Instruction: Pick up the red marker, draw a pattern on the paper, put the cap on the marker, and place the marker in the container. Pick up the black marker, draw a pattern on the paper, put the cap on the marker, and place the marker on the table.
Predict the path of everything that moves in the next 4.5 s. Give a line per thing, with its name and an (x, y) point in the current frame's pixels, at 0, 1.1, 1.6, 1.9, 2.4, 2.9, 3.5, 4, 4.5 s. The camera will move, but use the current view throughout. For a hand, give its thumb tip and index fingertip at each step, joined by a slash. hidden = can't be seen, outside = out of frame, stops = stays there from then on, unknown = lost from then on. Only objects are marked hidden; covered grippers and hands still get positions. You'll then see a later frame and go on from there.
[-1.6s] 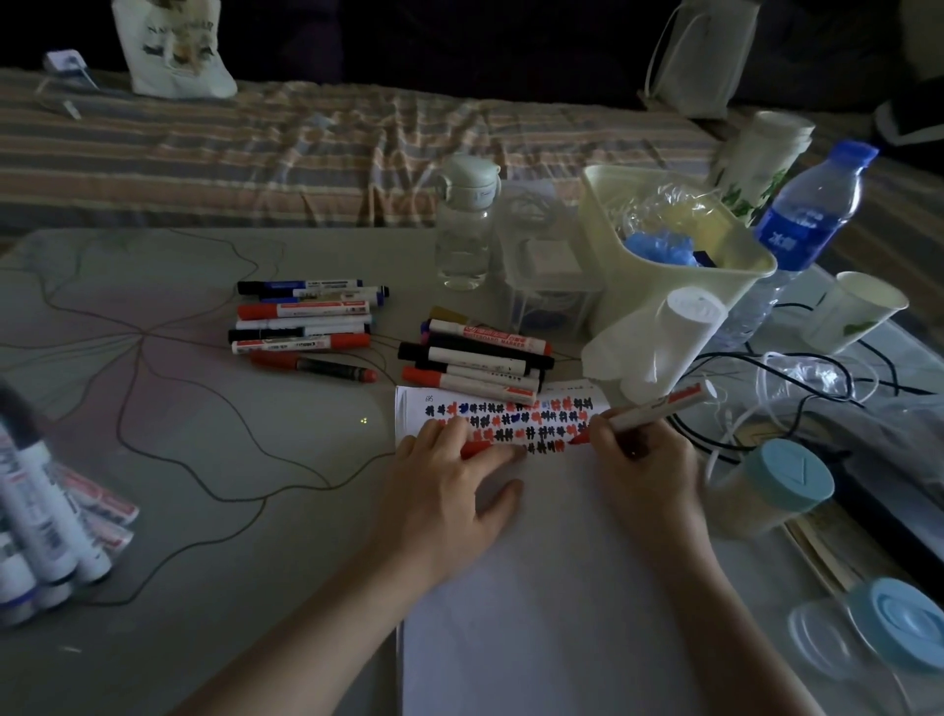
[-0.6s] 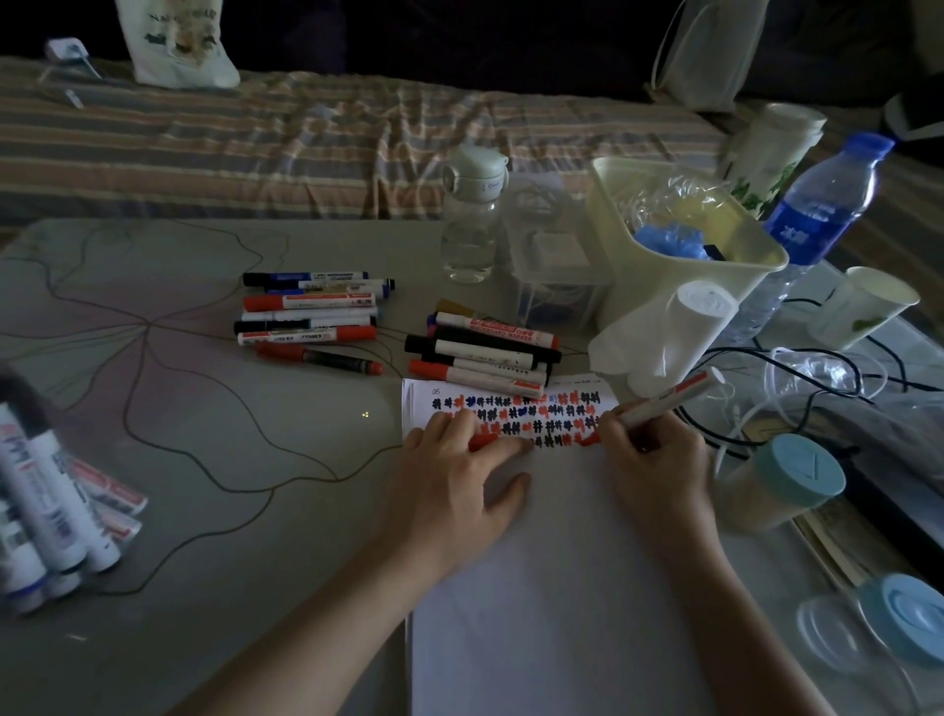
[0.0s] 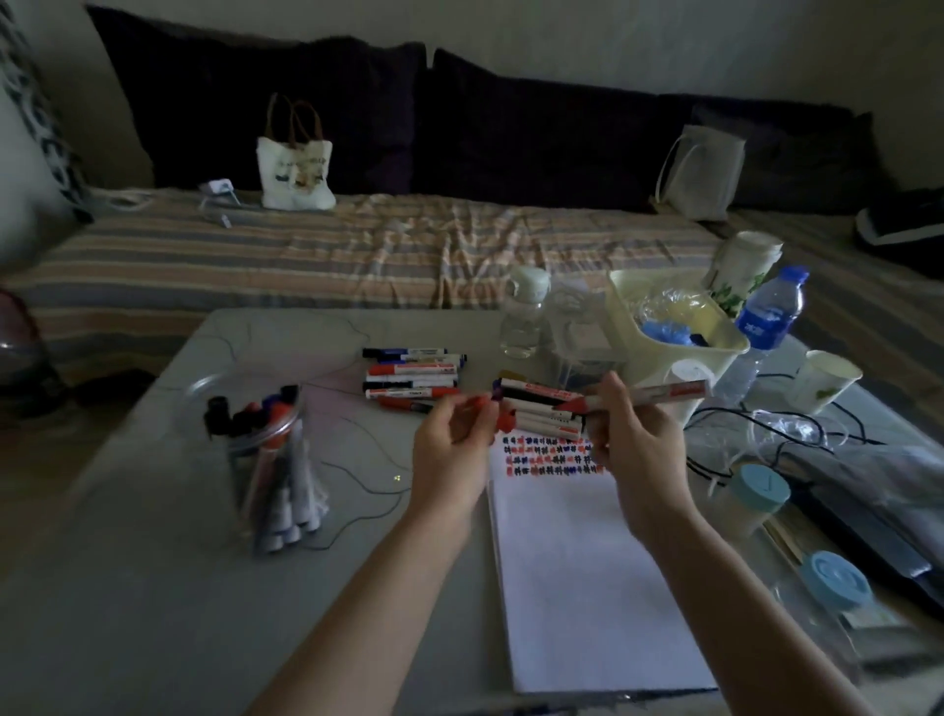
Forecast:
red marker with white barrel: (634, 397) (536, 469) (509, 464) (421, 461) (137, 370) hidden hidden hidden hidden
red marker cap: (481, 403) (465, 462) (441, 449) (359, 443) (87, 312) hidden hidden hidden hidden
black-barrelled marker with red ends: (413, 404) (413, 404) (413, 404) (413, 404) (413, 404) (418, 405) (423, 406) (504, 493) (644, 493)
dark red marker cap: (389, 402) (389, 402) (389, 402) (389, 402) (389, 402) (392, 402) (395, 402) (471, 480) (467, 481)
left hand: (495, 402)/(494, 396) (445, 449)/(454, 454) (436, 441)/(438, 436) (355, 433)/(332, 426) (131, 325)/(81, 298) (412, 453)/(417, 439) (415, 495)/(414, 482) (448, 500)/(438, 460) (466, 480)/(475, 494)
right hand: (602, 378)/(591, 415) (491, 456)/(482, 469) (465, 446)/(453, 465) (459, 456)/(450, 467) (399, 414)/(387, 424) (490, 449)/(478, 452) (421, 416)/(433, 398) (507, 493)/(507, 503) (645, 497)/(637, 496)

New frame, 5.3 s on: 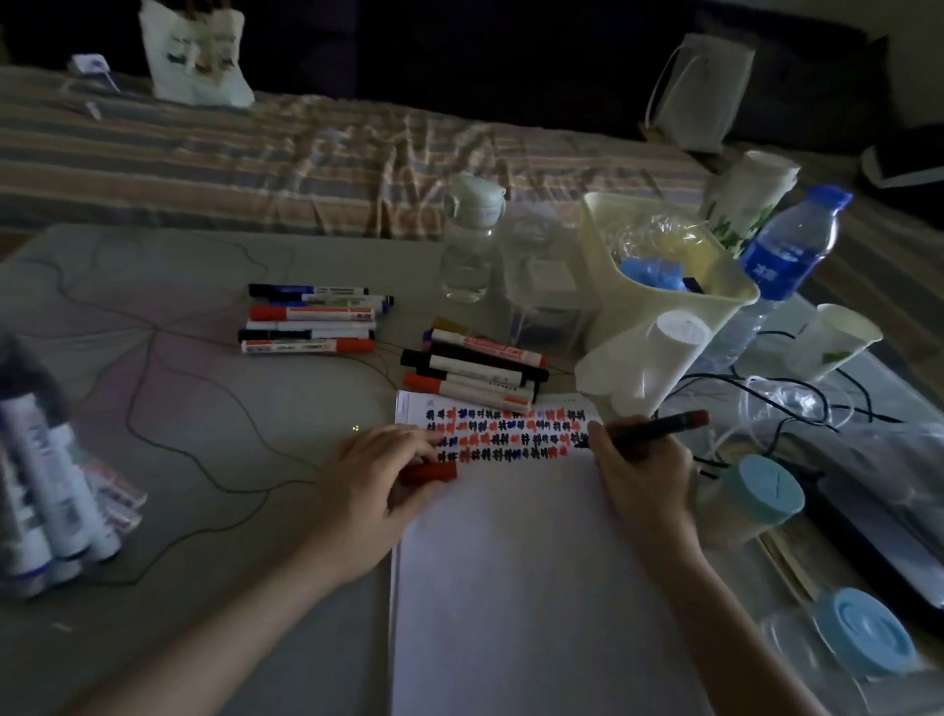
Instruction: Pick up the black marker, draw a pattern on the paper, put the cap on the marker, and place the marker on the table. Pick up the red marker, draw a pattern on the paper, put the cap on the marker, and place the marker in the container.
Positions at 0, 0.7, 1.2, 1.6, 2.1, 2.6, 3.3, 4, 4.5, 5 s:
black-barrelled marker with red ends: (652, 430) (634, 423) (640, 424) (650, 420) (519, 447) (433, 469) (377, 474) (498, 312) (493, 324) (488, 334)
dark red marker cap: (428, 472) (428, 472) (428, 472) (422, 465) (288, 463) (254, 486) (301, 478) (471, 304) (465, 316) (459, 327)
red marker with white barrel: (307, 345) (307, 345) (307, 345) (307, 345) (307, 345) (307, 345) (307, 345) (307, 345) (307, 345) (304, 386)
red marker cap: (356, 345) (356, 345) (356, 345) (356, 345) (356, 345) (356, 345) (356, 345) (356, 345) (356, 345) (359, 380)
left hand: (448, 486)/(436, 464) (450, 482)/(437, 463) (450, 483)/(437, 466) (432, 479)/(429, 455) (312, 485)/(292, 468) (255, 506)/(251, 482) (297, 495)/(286, 472) (328, 503)/(320, 435) (300, 493)/(290, 440) (310, 560)/(283, 494)
right hand: (591, 421)/(596, 431) (586, 425)/(590, 438) (589, 425)/(590, 439) (596, 415)/(600, 427) (477, 389)/(430, 426) (371, 427)/(351, 504) (338, 435)/(316, 472) (503, 307)/(506, 300) (408, 332)/(391, 309) (282, 386)/(305, 365)

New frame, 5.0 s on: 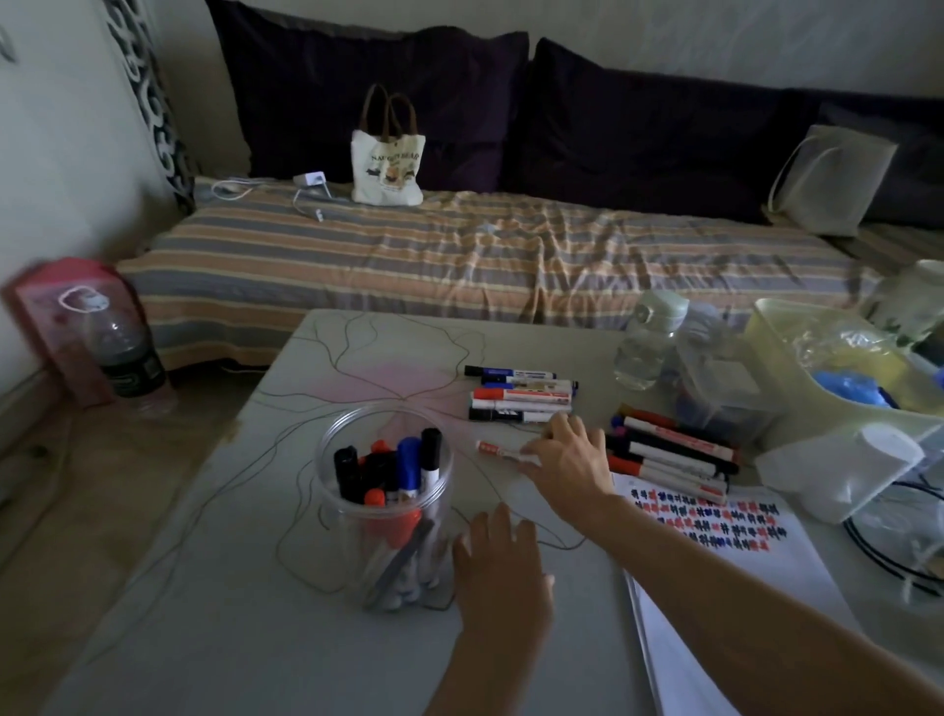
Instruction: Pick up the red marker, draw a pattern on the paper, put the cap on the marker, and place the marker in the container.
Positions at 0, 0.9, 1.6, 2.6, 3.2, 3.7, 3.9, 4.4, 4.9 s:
red marker with white barrel: (519, 456) (660, 593) (717, 577) (857, 528) (845, 523) (850, 525) (847, 525) (875, 533) (854, 509)
red marker cap: (570, 458) (597, 532) (570, 501) (643, 551) (644, 552) (644, 553) (644, 553) (646, 553) (580, 519)
left hand: (560, 612)/(528, 551) (603, 520)/(627, 521) (611, 513)/(620, 524) (755, 639)/(712, 549) (757, 640)/(712, 548) (755, 639)/(711, 547) (755, 639)/(711, 547) (742, 613)/(702, 536) (621, 534)/(617, 508)
right hand: (514, 457)/(523, 440) (652, 591)/(646, 608) (707, 562)/(687, 527) (795, 520)/(796, 541) (788, 524)/(793, 541) (795, 531)/(801, 551) (788, 528)/(794, 549) (809, 523)/(809, 544) (796, 472)/(767, 498)

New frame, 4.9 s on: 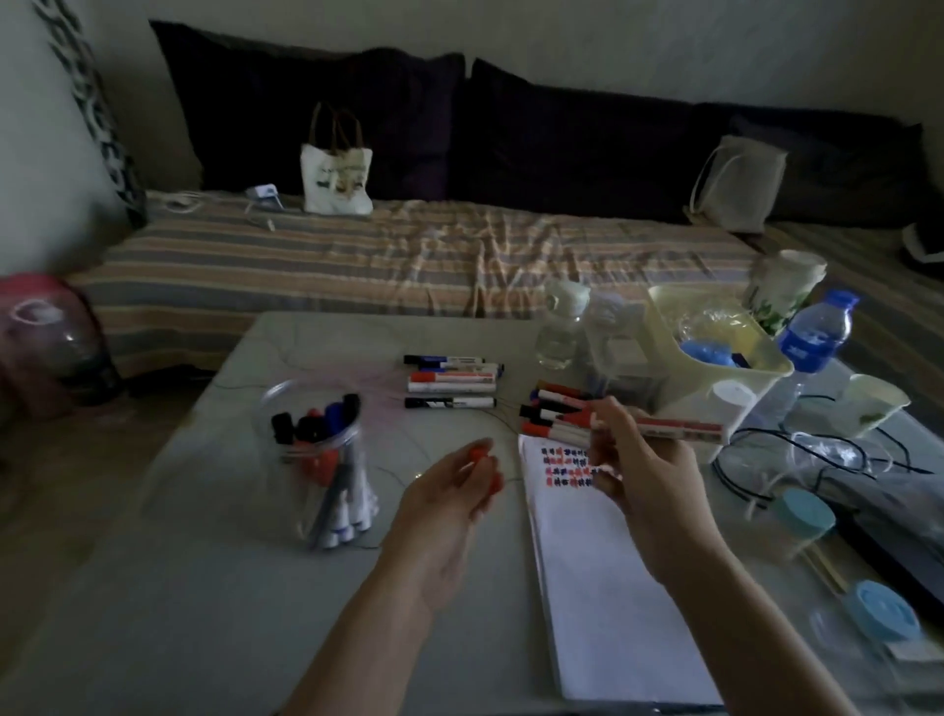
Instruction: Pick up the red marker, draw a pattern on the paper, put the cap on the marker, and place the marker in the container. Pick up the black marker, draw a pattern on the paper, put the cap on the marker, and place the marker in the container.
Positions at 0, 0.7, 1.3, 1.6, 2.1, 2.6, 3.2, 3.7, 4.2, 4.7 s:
red marker with white barrel: (649, 427) (537, 492) (540, 500) (490, 459) (333, 383) (318, 396) (334, 462) (341, 463) stops
red marker cap: (487, 469) (458, 477) (473, 475) (440, 426) (268, 327) (294, 351) (325, 433) (338, 429) (350, 424) (350, 424)
black marker with white barrel: (450, 402) (450, 402) (450, 402) (450, 402) (450, 402) (450, 402) (450, 402) (444, 424) (515, 468) (573, 512)
black marker cap: (416, 402) (416, 402) (416, 402) (416, 402) (416, 402) (416, 402) (416, 402) (415, 414) (482, 453) (545, 503)
left hand: (493, 462)/(494, 445) (436, 475)/(439, 464) (466, 474)/(459, 459) (443, 430)/(426, 406) (290, 332)/(245, 301) (310, 362)/(289, 349) (335, 393)/(319, 402) (351, 373)/(354, 377) (490, 456)/(494, 433) (541, 481)/(540, 504)
right hand: (606, 402)/(588, 422) (475, 488)/(479, 490) (493, 485)/(487, 483) (519, 478)/(502, 488) (434, 406)/(438, 399) (541, 440)/(528, 426) (456, 411)/(454, 379) (435, 421)/(446, 415) (512, 475)/(524, 504) (575, 519)/(573, 515)

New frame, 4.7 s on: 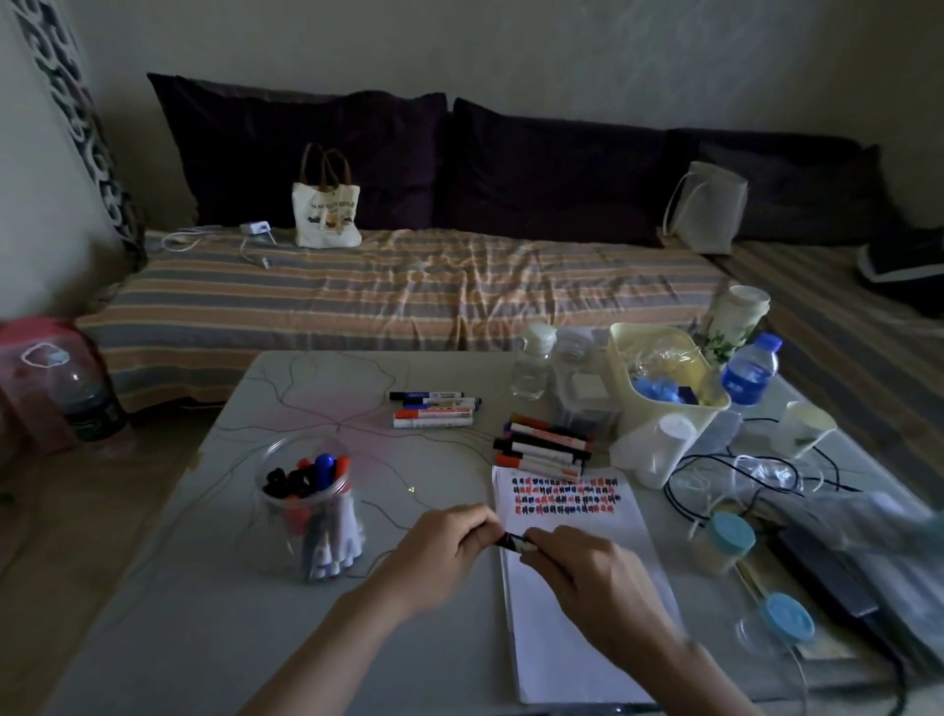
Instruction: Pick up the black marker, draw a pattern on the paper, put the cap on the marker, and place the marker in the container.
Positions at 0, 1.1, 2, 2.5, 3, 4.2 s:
black marker with white barrel: (525, 546) (680, 496) (667, 486) (666, 485) (666, 486) (563, 487)
black marker cap: (503, 539) (516, 530) hidden hidden hidden (493, 508)
left hand: (499, 521)/(499, 541) (520, 530)/(531, 516) (558, 579)/(565, 530) (557, 578)/(565, 529) (545, 558)/(548, 510) (491, 500)/(498, 495)
right hand: (524, 554)/(525, 549) (631, 483)/(625, 489) (623, 488)/(630, 510) (623, 490)/(628, 509) (625, 489)/(629, 505) (525, 477)/(522, 490)

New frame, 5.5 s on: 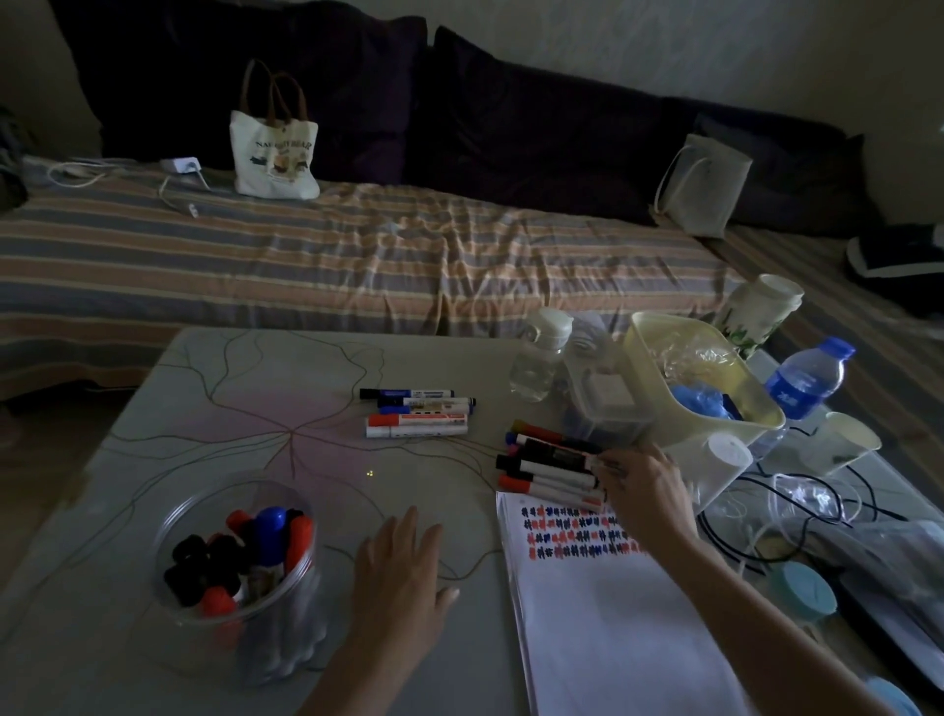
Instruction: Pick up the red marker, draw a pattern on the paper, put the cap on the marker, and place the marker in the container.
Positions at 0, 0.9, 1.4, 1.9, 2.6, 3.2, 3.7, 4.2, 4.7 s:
black marker with white barrel: (590, 461) (572, 432) stops
red marker with white barrel: (417, 419) (413, 426) (513, 534) (569, 621) (675, 584) (740, 550) (714, 533) stops
red marker cap: (382, 421) (387, 423) (479, 516) (527, 613) (488, 579) (515, 594) (521, 607) stops
all-white marker with blue tip: (416, 431) (410, 440) (419, 458) stops
left hand: (460, 570)/(441, 507) (431, 565)/(414, 515) (455, 544)/(430, 481) (539, 608)/(534, 593) (507, 589)/(506, 570) (547, 606)/(539, 567) (562, 631)/(538, 566) stops
right hand: (602, 464)/(602, 452) (421, 429)/(422, 406) (503, 527)/(504, 547) (561, 622)/(554, 613) (672, 579)/(652, 551) (686, 539)/(685, 537) (663, 531)/(668, 535) stops

